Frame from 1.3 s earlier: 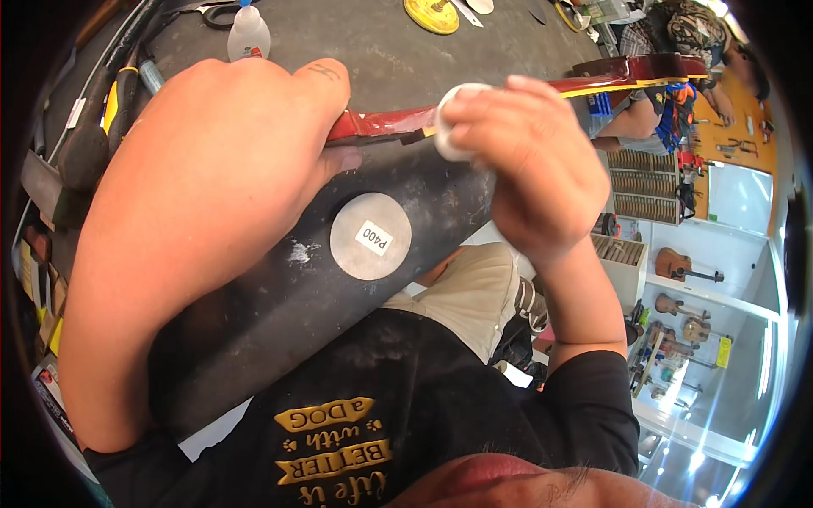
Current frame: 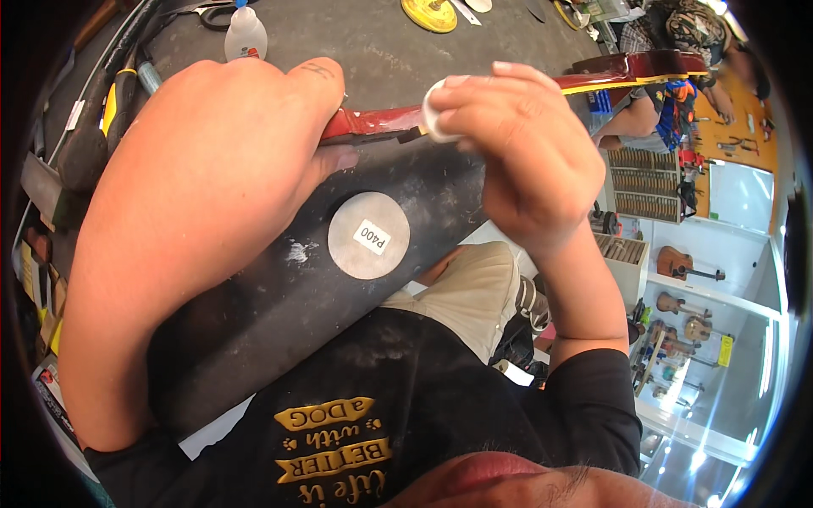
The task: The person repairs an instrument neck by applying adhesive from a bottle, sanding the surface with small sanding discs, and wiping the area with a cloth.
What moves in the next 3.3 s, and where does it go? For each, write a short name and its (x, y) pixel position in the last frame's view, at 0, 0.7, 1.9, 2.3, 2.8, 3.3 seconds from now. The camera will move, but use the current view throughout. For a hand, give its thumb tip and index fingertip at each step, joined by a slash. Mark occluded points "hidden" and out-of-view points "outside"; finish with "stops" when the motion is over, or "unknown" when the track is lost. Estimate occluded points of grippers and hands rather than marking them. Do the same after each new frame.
small white sanding disc: (446, 110) (438, 139) (457, 108) (455, 108) (436, 136) (453, 124)
right hand: (457, 146)/(448, 125) (460, 159)/(451, 143) (465, 149)/(452, 135) (474, 133)/(455, 121) (469, 129)/(449, 132) (467, 136)/(461, 124)

